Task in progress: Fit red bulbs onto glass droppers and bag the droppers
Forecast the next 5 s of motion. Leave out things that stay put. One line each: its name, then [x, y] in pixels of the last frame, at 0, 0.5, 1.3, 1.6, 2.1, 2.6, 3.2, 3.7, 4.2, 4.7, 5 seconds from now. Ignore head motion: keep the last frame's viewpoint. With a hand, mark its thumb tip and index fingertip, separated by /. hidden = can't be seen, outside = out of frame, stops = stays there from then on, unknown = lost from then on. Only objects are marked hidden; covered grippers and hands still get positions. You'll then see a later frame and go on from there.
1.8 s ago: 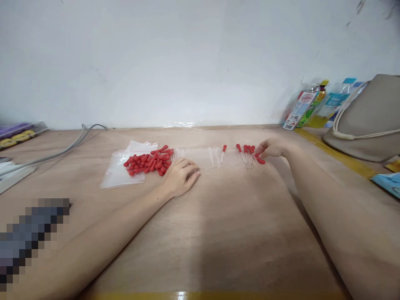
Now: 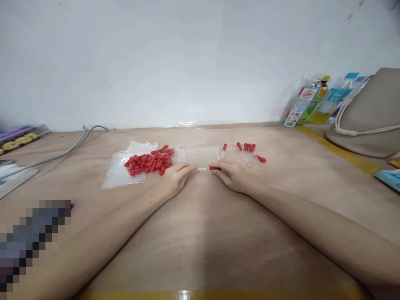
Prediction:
red rubber bulb: [214, 168] [213, 171] [215, 175] [217, 170] [216, 175] [216, 173] [237, 130] [243, 141] [243, 146] stops
clear glass dropper tube: [201, 168] [202, 171] [204, 173] [205, 171] [205, 174] [206, 173] [222, 145] [245, 154] [247, 158] hidden hidden
red rubber bulb: [262, 159] [262, 159] [262, 159] [262, 159] [262, 159] [262, 159] [262, 159] [262, 159] [260, 159] [226, 154] [222, 165]
left hand: [190, 171]/[197, 168] [191, 174]/[200, 170] [195, 176]/[204, 173] [193, 174]/[203, 171] [192, 174]/[203, 172] [195, 175]/[207, 173] [198, 172]/[199, 156] [197, 172]/[198, 163] [197, 172]/[199, 166] [199, 169]/[197, 164] [202, 157]/[198, 156]
right hand: [214, 171]/[209, 169] [212, 173]/[208, 172] [212, 177]/[211, 177] [212, 174]/[212, 173] [212, 178]/[212, 178] [211, 177]/[211, 177] [235, 130]/[233, 124] [241, 143]/[242, 138] [259, 160]/[262, 160] [227, 157]/[227, 152] [223, 166]/[222, 167]

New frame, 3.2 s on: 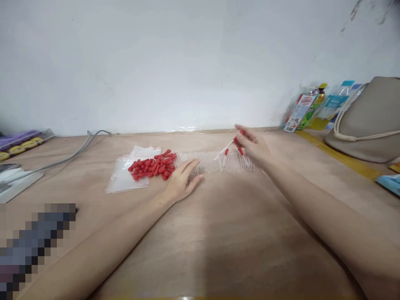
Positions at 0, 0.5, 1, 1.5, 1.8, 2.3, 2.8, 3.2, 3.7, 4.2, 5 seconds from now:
red rubber bulb: [239, 136] [245, 146] [245, 151] stops
clear glass dropper tube: [224, 149] [247, 158] [249, 163] hidden hidden hidden hidden hidden hidden hidden hidden
red rubber bulb: [264, 164] [264, 164] [262, 163] [229, 159] [225, 169] [225, 170] [225, 167] [219, 171] [219, 172] [218, 175] [217, 177]
clear glass dropper tube: hidden hidden hidden hidden hidden hidden [207, 154] [204, 170] [205, 172] [206, 174] [206, 176]
left hand: [201, 176]/[202, 161] [200, 177]/[201, 167] [200, 176]/[202, 170] [201, 174]/[200, 168] [204, 161]/[200, 160] [208, 159]/[201, 157] [202, 158]/[201, 159] [193, 173]/[199, 170] [195, 175]/[201, 171] [192, 176]/[204, 174] [195, 178]/[205, 176]
right hand: [237, 135]/[234, 129] [242, 148]/[243, 143] [261, 165]/[264, 165] [229, 162]/[229, 156] [226, 171]/[225, 171] [224, 171]/[224, 171] [223, 170]/[224, 170] [217, 173]/[214, 172] [216, 175]/[213, 173] [218, 176]/[213, 177] [214, 180]/[213, 179]

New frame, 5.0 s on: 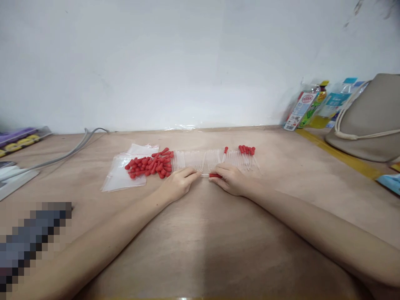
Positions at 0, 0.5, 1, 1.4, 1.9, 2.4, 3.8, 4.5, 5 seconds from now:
red rubber bulb: [214, 176] [214, 170] [258, 136] [258, 146] [253, 147] [252, 150] hidden hidden hidden
clear glass dropper tube: [204, 175] [205, 172] [256, 150] [258, 159] [259, 163] hidden hidden hidden hidden
left hand: [193, 177]/[202, 175] [197, 178]/[203, 174] [201, 180]/[205, 171] [201, 180]/[206, 173] [201, 180]/[206, 174] [201, 180]/[205, 175] [192, 162]/[191, 160] unknown
right hand: [212, 179]/[211, 178] [211, 175]/[208, 173] [250, 136]/[254, 132] [253, 146]/[256, 147] [250, 151]/[254, 147] [252, 158]/[255, 159] [215, 173]/[210, 170] [217, 174]/[213, 173] [217, 173]/[215, 173]

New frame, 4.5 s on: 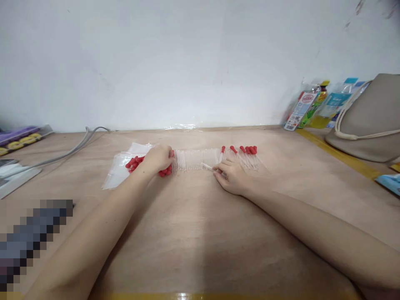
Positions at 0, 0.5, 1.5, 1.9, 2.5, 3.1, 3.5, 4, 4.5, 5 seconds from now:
red rubber bulb: hidden [169, 152] [195, 171] [197, 178] [198, 181] [212, 155] [250, 146] stops
clear glass dropper tube: [209, 167] [209, 167] [208, 172] [210, 176] [208, 180] [223, 159] [256, 157] hidden hidden hidden
right hand: [216, 173]/[213, 172] [217, 172]/[215, 172] [214, 175]/[213, 177] [215, 177]/[213, 179] [210, 180]/[217, 187] [227, 160]/[226, 164] [254, 152]/[259, 157] [249, 152]/[254, 158] [246, 155]/[249, 162] [243, 154]/[248, 160]

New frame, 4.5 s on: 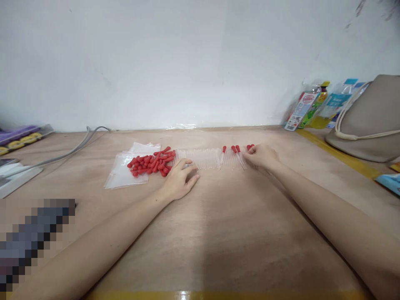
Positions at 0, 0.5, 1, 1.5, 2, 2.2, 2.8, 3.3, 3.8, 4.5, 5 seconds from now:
red rubber bulb: hidden hidden hidden hidden hidden [174, 150] [197, 172] [197, 169] [200, 177] stops
clear glass dropper tube: hidden hidden [219, 167] [215, 165] [215, 165] [214, 166] [211, 171] [210, 171] [212, 177] stops
left hand: [198, 176]/[198, 170] [197, 176]/[199, 170] [194, 171]/[191, 164] [176, 155]/[175, 154] [176, 151]/[170, 154] [176, 148]/[171, 152] [196, 174]/[201, 172] [201, 172]/[202, 171] [204, 178]/[206, 178] [205, 184]/[206, 181] [203, 182]/[208, 175]
right hand: [247, 154]/[250, 162] [243, 153]/[249, 160] [220, 165]/[220, 165] [219, 169]/[217, 168] [219, 169]/[217, 168] [219, 169]/[217, 169] [219, 173]/[217, 173] [217, 176]/[216, 176] [220, 177]/[217, 179] [215, 178]/[218, 182] [214, 181]/[213, 180]

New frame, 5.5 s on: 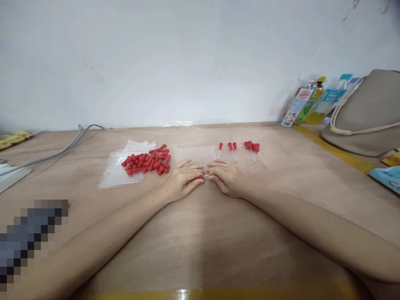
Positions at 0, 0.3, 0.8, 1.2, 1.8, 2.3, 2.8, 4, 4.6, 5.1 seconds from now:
red rubber bulb: [199, 178] [200, 178] [200, 171] [240, 142] [239, 146] stops
clear glass dropper tube: [208, 177] [208, 177] [213, 170] [247, 153] [243, 158] [243, 158] [243, 158] hidden hidden hidden
red rubber bulb: hidden hidden hidden hidden hidden hidden hidden [175, 152] [193, 169] [194, 169]
clear glass dropper tube: hidden hidden hidden hidden hidden hidden hidden [217, 166] [206, 169] [208, 171]
left hand: [202, 180]/[206, 177] [203, 181]/[207, 178] [202, 179]/[205, 167] [197, 176]/[201, 168] [196, 175]/[197, 171] [196, 176]/[197, 172] [196, 176]/[197, 172] [178, 147]/[175, 147] [197, 172]/[192, 171] [198, 172]/[198, 169]
right hand: [211, 176]/[207, 177] [211, 176]/[208, 179] [215, 168]/[218, 170] [242, 147]/[248, 153] [244, 152]/[247, 153] [250, 154]/[254, 153] [244, 147]/[250, 151] [223, 169]/[221, 170] [213, 173]/[208, 172] [213, 174]/[208, 174]

